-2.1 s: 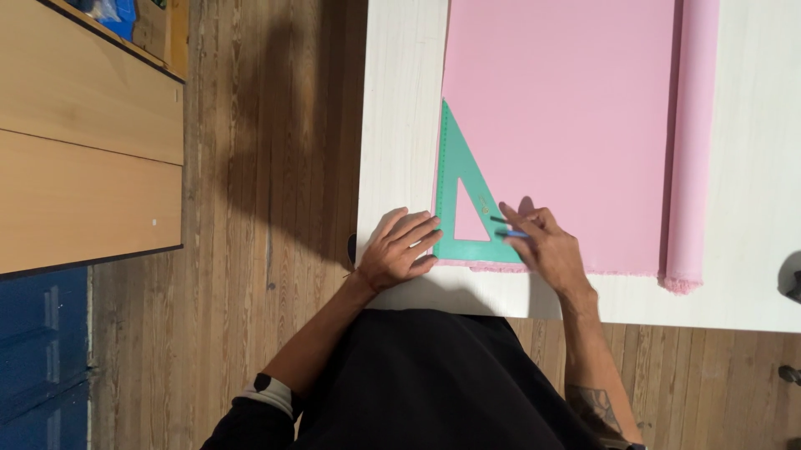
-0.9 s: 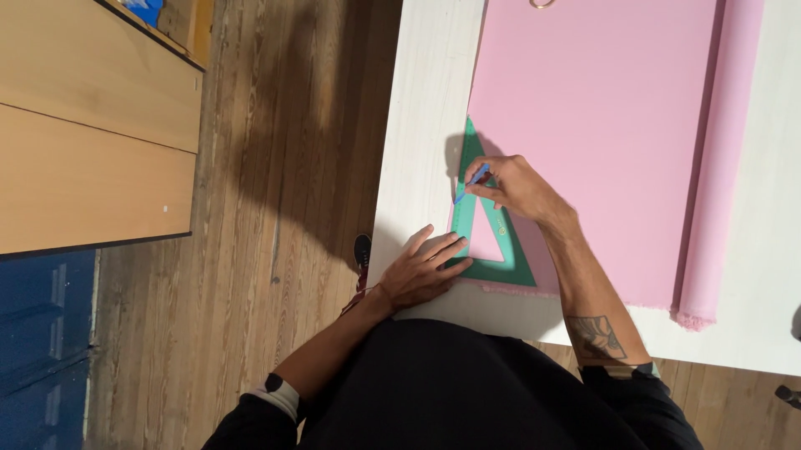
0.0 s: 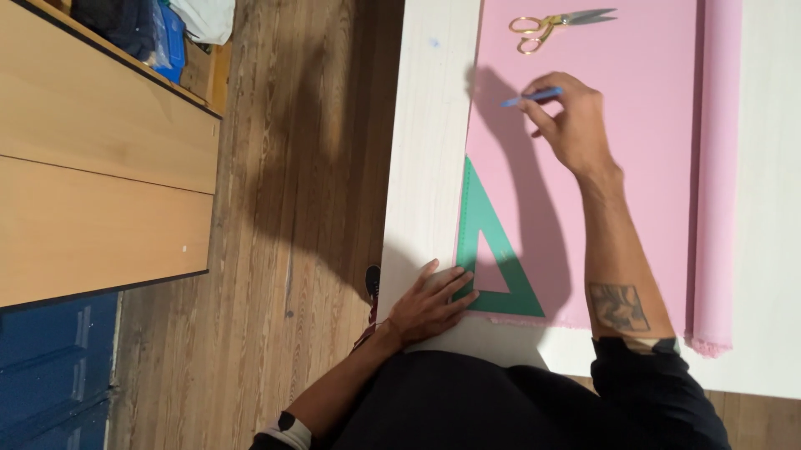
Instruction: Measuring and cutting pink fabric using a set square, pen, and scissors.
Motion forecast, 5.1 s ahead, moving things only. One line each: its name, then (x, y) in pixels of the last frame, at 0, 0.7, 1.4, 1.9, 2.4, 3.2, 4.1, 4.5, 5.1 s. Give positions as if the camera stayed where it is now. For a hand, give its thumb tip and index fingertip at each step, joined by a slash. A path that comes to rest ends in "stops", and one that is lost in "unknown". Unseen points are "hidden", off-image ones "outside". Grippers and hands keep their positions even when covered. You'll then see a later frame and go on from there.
green triangular set square: (487, 259) (521, 246) (510, 254) stops
blue ballpoint pen: (533, 96) (633, 200) (625, 211) hidden hidden hidden (614, 236) stops
gold-handled scissors: (559, 21) (559, 21) (559, 21) (579, 13) (589, 69) (613, 157) (474, 408) (454, 364) (453, 356)
left hand: (462, 314)/(474, 293) (509, 260)/(515, 221) (470, 217)/(467, 177) (467, 297)/(458, 288) (464, 297)/(452, 300) (464, 309)/(452, 310) (447, 327)/(445, 330) stops
right hand: (522, 103)/(527, 94) (595, 244)/(617, 213) (622, 216)/(627, 203) (533, 57)/(547, 20) (592, 86)/(597, 73) (646, 180)/(600, 169) (489, 417)/(472, 428) (452, 384)/(435, 373) (450, 376)/(440, 388)

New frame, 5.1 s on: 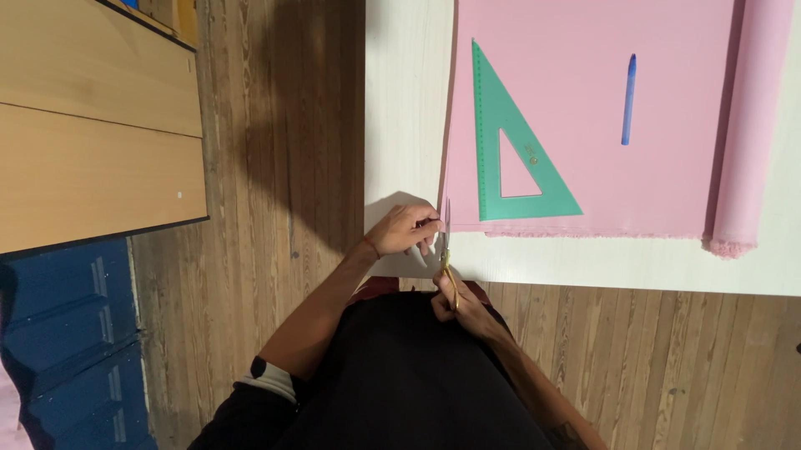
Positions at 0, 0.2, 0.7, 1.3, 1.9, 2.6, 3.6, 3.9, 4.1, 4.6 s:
gold-handled scissors: (447, 256) (447, 254) (448, 252) (448, 241) (448, 233) (447, 217) (445, 189) (445, 179) (445, 170) (444, 158)
right hand: (444, 276)/(436, 291) (444, 274)/(434, 287) (445, 270)/(436, 285) (449, 257)/(438, 275) (450, 248)/(433, 261) (449, 230)/(431, 244) (450, 203)/(432, 219) (451, 193)/(434, 214) (454, 185)/(432, 205) (451, 170)/(430, 190)

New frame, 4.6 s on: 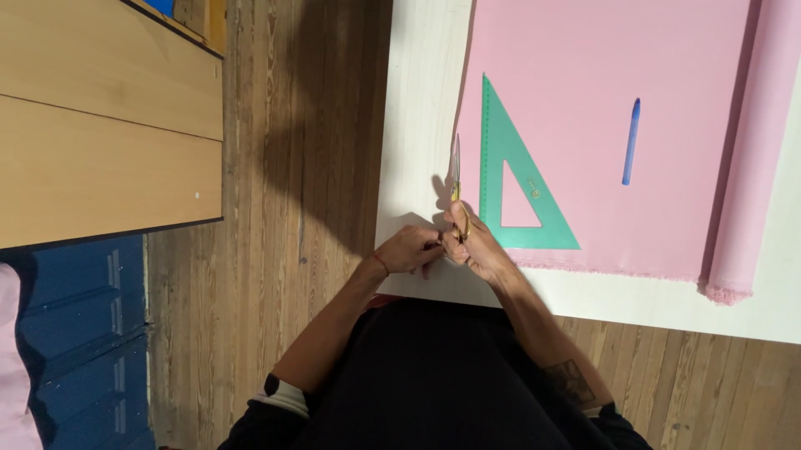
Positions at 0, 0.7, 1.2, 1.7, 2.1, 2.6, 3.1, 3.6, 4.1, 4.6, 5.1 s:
gold-handled scissors: (457, 189) (457, 165) (457, 149) (459, 128) (460, 117) (460, 97) (458, 85) (453, 191) (556, 219) (693, 265) (656, 385)
thin pink fabric strip: hidden hidden hidden hidden hidden hidden (444, 173) (455, 114) (433, 112) (347, 212) (467, 337)
left hand: (446, 248)/(437, 260) (444, 247)/(437, 254) (444, 246)/(438, 253) (444, 247)/(439, 254) (444, 248)/(438, 253) (443, 250)/(437, 257) (444, 251)/(439, 258) (407, 204)/(409, 210) (399, 123)/(412, 132) (358, 198)/(349, 193) (470, 320)/(476, 323)
right hand: (464, 199)/(441, 214) (462, 173)/(441, 193) (462, 157)/(442, 178) (465, 135)/(447, 162) (463, 122)/(453, 151) (464, 100)/(453, 132) (464, 86)/(455, 119) (482, 204)/(453, 228) (533, 260)/(530, 258) (651, 297)/(638, 282) (630, 407)/(615, 378)

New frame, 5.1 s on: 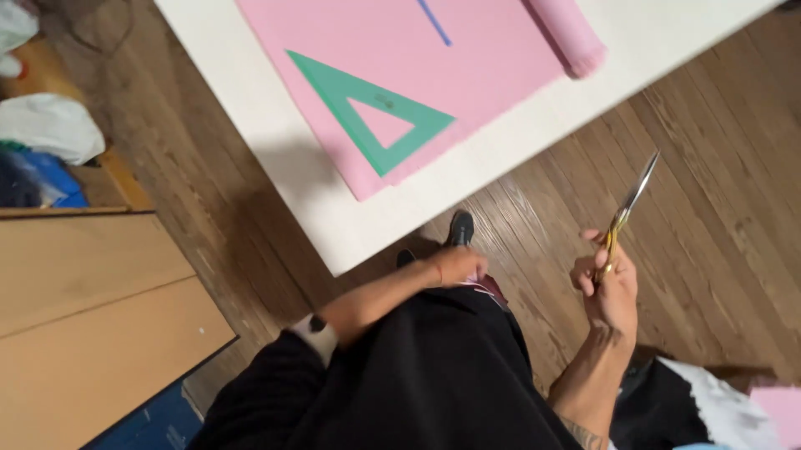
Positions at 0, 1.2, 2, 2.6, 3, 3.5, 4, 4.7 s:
green triangular set square: (374, 115) (374, 115) (489, 54) (551, 72) stops
gold-handled scissors: (621, 219) (482, 193) (470, 285) (492, 260) (494, 259) (494, 255) (496, 252) (504, 248)
left hand: (475, 270)/(481, 270) (396, 250)/(406, 247) (460, 144)/(477, 110) (513, 230)/(514, 228) stops
right hand: (609, 249)/(590, 235) (519, 223)/(470, 235) (473, 301)/(443, 318) (484, 270)/(459, 279) (486, 269)/(461, 278) (482, 264)/(458, 271) (485, 259)/(461, 269) (492, 252)/(466, 262)

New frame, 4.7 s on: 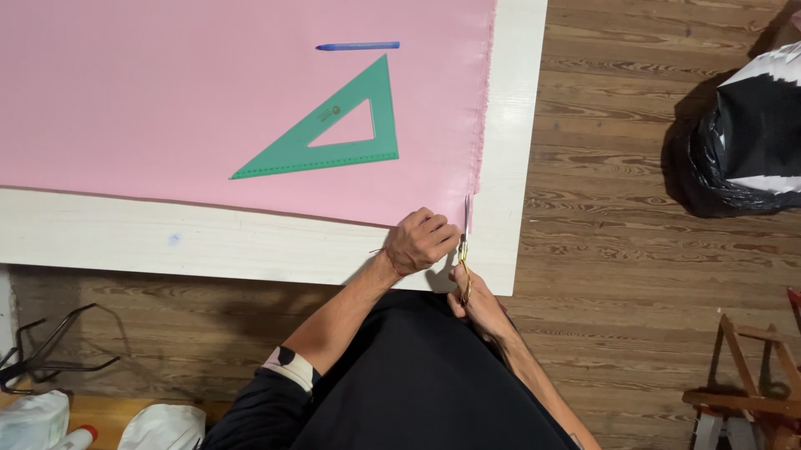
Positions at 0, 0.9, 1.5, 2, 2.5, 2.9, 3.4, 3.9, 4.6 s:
gold-handled scissors: (464, 249) (467, 239) (466, 237) (464, 236) (460, 237) (465, 223) (461, 215) (461, 205) (468, 189)
left hand: (457, 236)/(449, 234) (454, 240)/(451, 237) (453, 239)/(453, 234) (449, 249)/(451, 236) (446, 254)/(449, 239) (449, 260)/(452, 238) (456, 270)/(450, 244) (457, 282)/(453, 256) (462, 290)/(449, 269)
right hand: (457, 264)/(450, 285) (466, 252)/(454, 277) (463, 249)/(453, 273) (461, 248)/(446, 268) (459, 246)/(442, 268) (464, 236)/(441, 255) (463, 223)/(436, 245) (464, 212)/(449, 244) (468, 193)/(453, 220)

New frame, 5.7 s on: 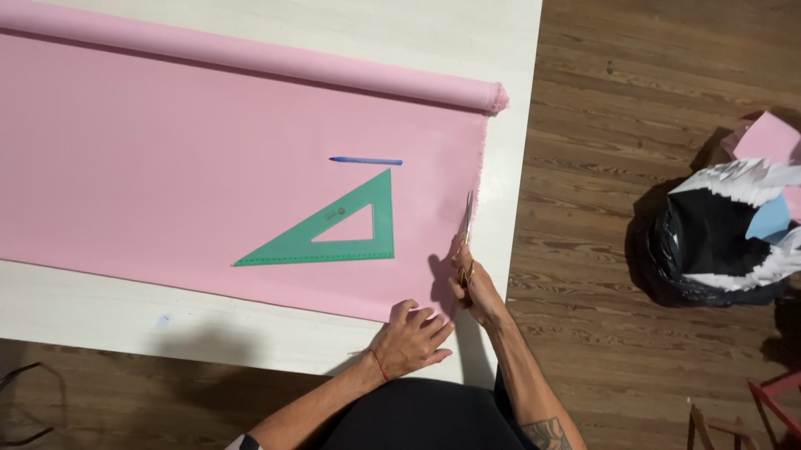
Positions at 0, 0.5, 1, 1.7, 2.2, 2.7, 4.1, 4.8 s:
gold-handled scissors: (466, 240) (469, 235) (472, 225) (474, 217) (476, 217) (473, 203) (488, 182) (491, 175)
right hand: (467, 245)/(446, 268) (469, 246)/(452, 270) (473, 236)/(461, 263) (477, 228)/(463, 254) (473, 225)/(466, 252) (472, 212)/(466, 238) (486, 185)/(477, 213) (493, 175)/(478, 200)

